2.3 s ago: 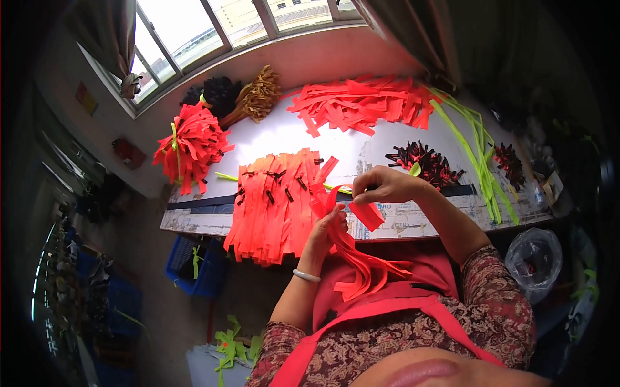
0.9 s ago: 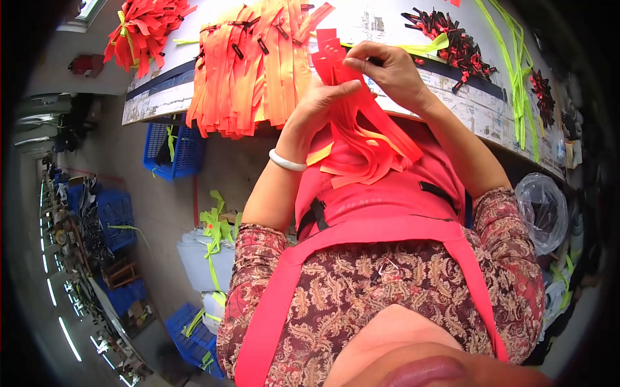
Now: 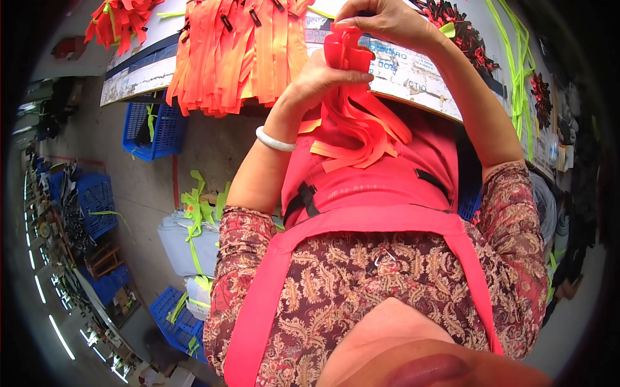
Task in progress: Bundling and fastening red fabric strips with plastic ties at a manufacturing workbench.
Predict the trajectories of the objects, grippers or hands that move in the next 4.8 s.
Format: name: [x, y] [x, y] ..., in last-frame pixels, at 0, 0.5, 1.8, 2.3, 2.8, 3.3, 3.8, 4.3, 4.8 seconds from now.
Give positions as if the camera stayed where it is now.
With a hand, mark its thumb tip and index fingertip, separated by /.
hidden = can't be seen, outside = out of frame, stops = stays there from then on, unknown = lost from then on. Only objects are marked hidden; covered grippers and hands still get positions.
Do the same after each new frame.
bundle of red fabric strips: [347, 97] [342, 95] [209, 160] hidden [27, 229] [135, 369] [303, 106] [318, 87] [299, 90]
left hand: [370, 79]/[367, 60] [355, 51]/[355, 50] unknown
right hand: [342, 22]/[335, 26] [339, 61]/[328, 27] unknown

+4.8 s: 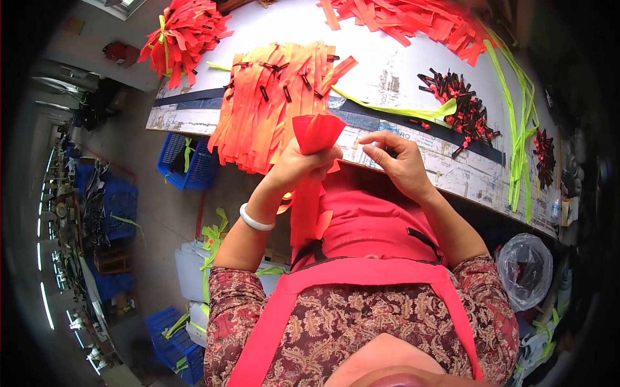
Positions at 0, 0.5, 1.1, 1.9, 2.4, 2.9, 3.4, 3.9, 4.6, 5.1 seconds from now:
bundle of red fabric strips: [310, 174] [332, 175] [320, 166] [327, 182] [332, 175] [340, 164] [354, 166] [353, 170] [335, 167] [339, 175]
left hand: [338, 151]/[336, 155] [355, 155]/[354, 161] [339, 144]/[348, 145] [344, 183]/[343, 179] [347, 186]/[347, 181] [353, 174]/[354, 173] [372, 177]/[375, 168] [368, 183]/[370, 175] [353, 178]/[358, 170] [356, 186]/[359, 182]
right hand: [366, 150]/[362, 143] [367, 130]/[365, 127] [348, 136]/[347, 133] [350, 177]/[350, 177] [356, 189]/[356, 187] [383, 142]/[378, 150] [376, 134]/[370, 140] [374, 160]/[367, 155] [377, 167]/[369, 165] [365, 187]/[368, 186]

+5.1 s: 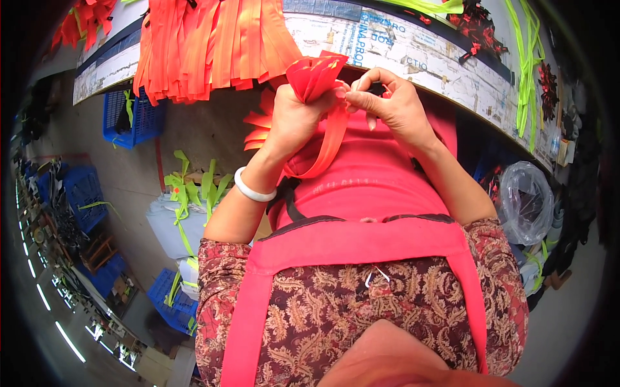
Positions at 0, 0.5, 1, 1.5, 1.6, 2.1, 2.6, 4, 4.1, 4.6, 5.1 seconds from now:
bundle of red fabric strips: [312, 79] [311, 84] [310, 85] [313, 90] [314, 92] [314, 88] [325, 95] [293, 83] [289, 81] [279, 81] [282, 85]
red fabric strip: [331, 143] [331, 145] [330, 146] [327, 148] [327, 149] [327, 147] [327, 152] [316, 141] [315, 139] [312, 143] [312, 145]
black and red zipper pull: hidden hidden hidden hidden hidden hidden hidden [341, 114] [341, 112] [333, 117] [333, 124]
left hand: [338, 93]/[341, 86] [338, 92]/[343, 88] [335, 92]/[338, 88] [338, 96]/[341, 89] [338, 97]/[342, 90] [336, 94]/[338, 86] [343, 103]/[348, 94] [327, 96]/[327, 93] [325, 95]/[325, 92] [317, 95]/[320, 90] [318, 100]/[320, 95]
right hand: [355, 93]/[357, 92] [353, 85]/[357, 89] [350, 98]/[350, 93] [356, 89]/[347, 80] [357, 88]/[349, 79] [357, 87]/[346, 85] [355, 89]/[353, 93] [344, 87]/[338, 83] [344, 87]/[340, 83] [341, 98]/[336, 98] [339, 105]/[339, 107]

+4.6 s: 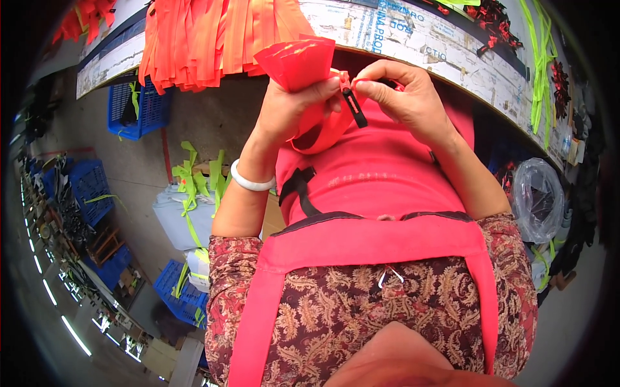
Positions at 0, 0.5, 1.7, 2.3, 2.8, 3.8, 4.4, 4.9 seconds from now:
bundle of red fabric strips: [295, 66] [299, 70] [296, 67] [308, 72] [315, 77] [313, 81] [326, 80] [331, 77]
left hand: [336, 81]/[339, 76] [338, 86]/[339, 81] [332, 83]/[336, 80] [342, 84]/[341, 75] [344, 89]/[347, 74] [341, 92]/[349, 75] [348, 91]/[353, 80] [349, 87]/[356, 71]
right hand: [363, 84]/[357, 84] [361, 92]/[360, 94] [355, 88]/[355, 88] [358, 77]/[354, 76] [349, 89]/[349, 77] [349, 93]/[351, 80] [351, 87]/[355, 79] [351, 87]/[356, 80]

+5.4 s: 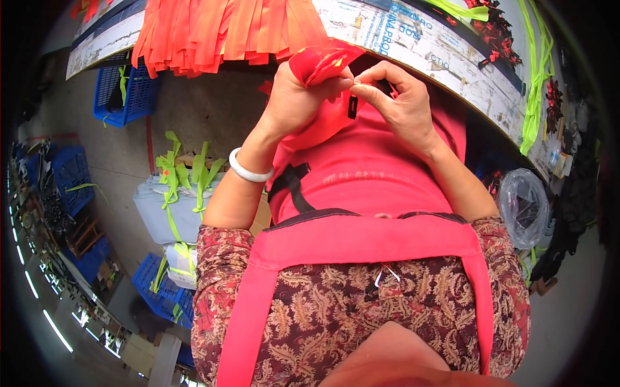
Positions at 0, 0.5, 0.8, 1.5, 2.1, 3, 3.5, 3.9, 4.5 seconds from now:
bundle of red fabric strips: [320, 66] [230, 54] [190, 87] [304, 65] [315, 67] [152, 107] [307, 71] [338, 106] [335, 77]
red fabric strip: [327, 124] [329, 64] outside hidden hidden hidden hidden hidden hidden
red fabric strip: hidden hidden hidden hidden [335, 43] [338, 70] [328, 96] [329, 103] [329, 113]
black and red zipper pull: [353, 105] [328, 94] hidden hidden hidden hidden hidden hidden hidden
left hand: [349, 85]/[350, 78] [263, 48]/[264, 43] [214, 70]/[216, 65] [337, 76]/[340, 72] [342, 79]/[346, 75] [166, 68]/[169, 66] [337, 87]/[334, 80] [351, 105]/[346, 92] [355, 92]/[356, 88]
right hand: [358, 90]/[359, 84] [328, 72]/[325, 67] outside [336, 28]/[326, 27] [348, 46]/[340, 52] [388, 49]/[382, 36] [347, 83]/[346, 86] [339, 94]/[337, 101] [358, 56]/[334, 73]

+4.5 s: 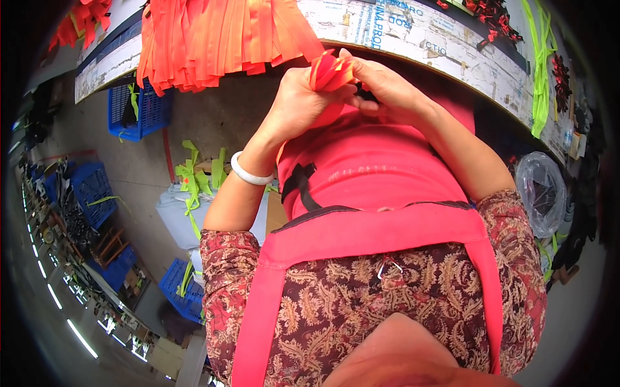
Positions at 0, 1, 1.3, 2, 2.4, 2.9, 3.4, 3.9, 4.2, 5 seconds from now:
bundle of red fabric strips: [328, 77] [309, 77] [309, 76] [317, 81] [318, 83] [297, 81] [282, 76] [282, 76] [283, 76] [295, 85]
red fabric strip: [327, 114] [330, 111] [333, 112] [336, 112] [334, 112] [325, 113] [329, 86] [331, 94] [331, 95] [322, 91]
black and red zipper pull: hidden [365, 89] [361, 90] hidden hidden hidden [309, 105] [309, 107] [310, 109] [326, 111]
left hand: [351, 90]/[352, 86] [339, 86]/[342, 83] [337, 81]/[338, 79] [342, 88]/[342, 84] [340, 88]/[340, 85] [328, 84]/[328, 77] [316, 82]/[319, 72] [314, 84]/[322, 78] [319, 90]/[323, 81] [323, 94]/[325, 76]
right hand: [348, 54]/[329, 73] [354, 73]/[347, 69] [354, 81]/[350, 77] [349, 83]/[341, 73] [347, 80]/[343, 76] [349, 100]/[341, 82] [348, 77]/[342, 74] [339, 90]/[338, 90] [340, 92]/[339, 93] [332, 96]/[333, 83]

